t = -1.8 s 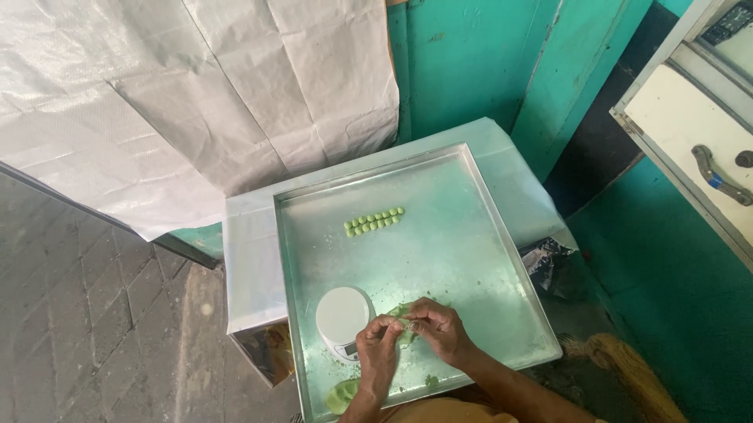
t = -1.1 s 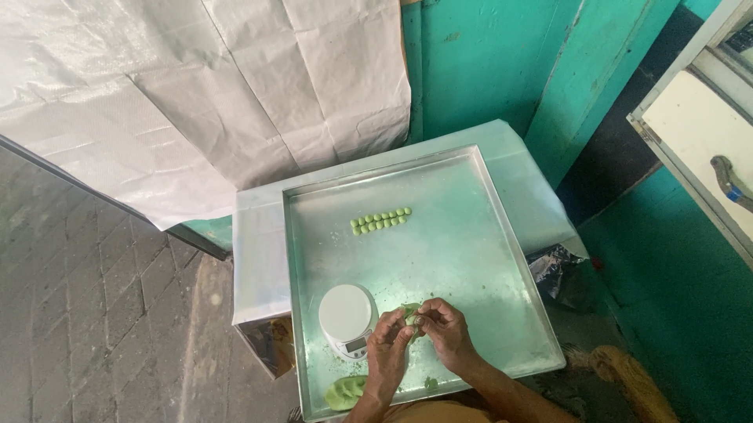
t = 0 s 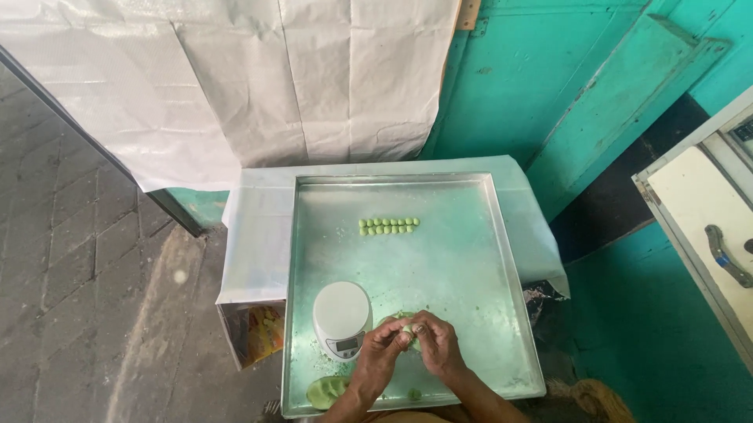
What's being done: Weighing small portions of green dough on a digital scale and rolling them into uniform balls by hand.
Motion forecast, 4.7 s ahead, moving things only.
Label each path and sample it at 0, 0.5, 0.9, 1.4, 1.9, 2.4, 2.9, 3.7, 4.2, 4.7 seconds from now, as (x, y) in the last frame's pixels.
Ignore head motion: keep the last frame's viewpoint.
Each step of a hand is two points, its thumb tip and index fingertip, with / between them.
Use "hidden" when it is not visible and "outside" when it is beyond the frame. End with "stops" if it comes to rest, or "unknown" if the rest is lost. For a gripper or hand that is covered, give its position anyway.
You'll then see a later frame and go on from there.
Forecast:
small green dough ball: (407, 330) (405, 324) (405, 329) (411, 325) (422, 324) (415, 326) (413, 324) (410, 329) (418, 323) (417, 324)
right hand: (416, 324)/(405, 331) (411, 321)/(403, 323) (415, 323)/(409, 322) (414, 328)/(412, 330) (430, 322)/(417, 327) (416, 333)/(413, 323) (419, 324)/(416, 324) (411, 329)/(412, 323) (422, 321)/(415, 317) (415, 330)/(410, 326)

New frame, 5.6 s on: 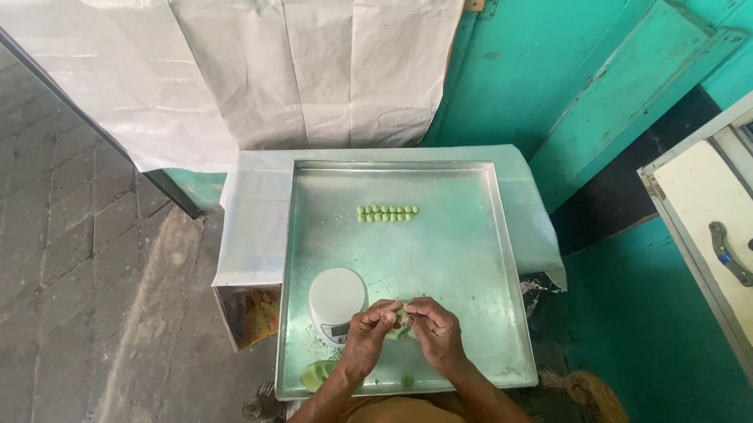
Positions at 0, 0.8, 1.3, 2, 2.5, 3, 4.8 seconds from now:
small green dough ball: (401, 315) (418, 299) (417, 300) (420, 316) (410, 314) (409, 313) hidden
left hand: (396, 315)/(405, 304) (409, 297)/(418, 297) (415, 299)/(415, 294) (414, 306)/(420, 319) (405, 305)/(412, 319) (404, 307)/(405, 314) (367, 320)/(379, 268)
right hand: (408, 318)/(405, 310) (419, 297)/(418, 298) (418, 303)/(415, 303) (425, 320)/(421, 311) (409, 320)/(411, 307) (416, 311)/(405, 304) (400, 374)/(403, 311)

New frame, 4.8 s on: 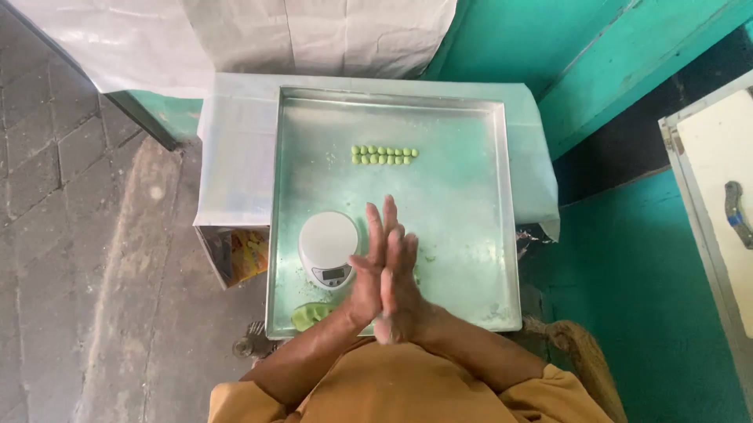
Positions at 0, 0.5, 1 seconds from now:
left hand: (360, 265)/(374, 210) (382, 276)/(390, 224) (366, 257)/(376, 204)
right hand: (392, 321)/(400, 258) (404, 294)/(426, 231) (408, 292)/(422, 230)

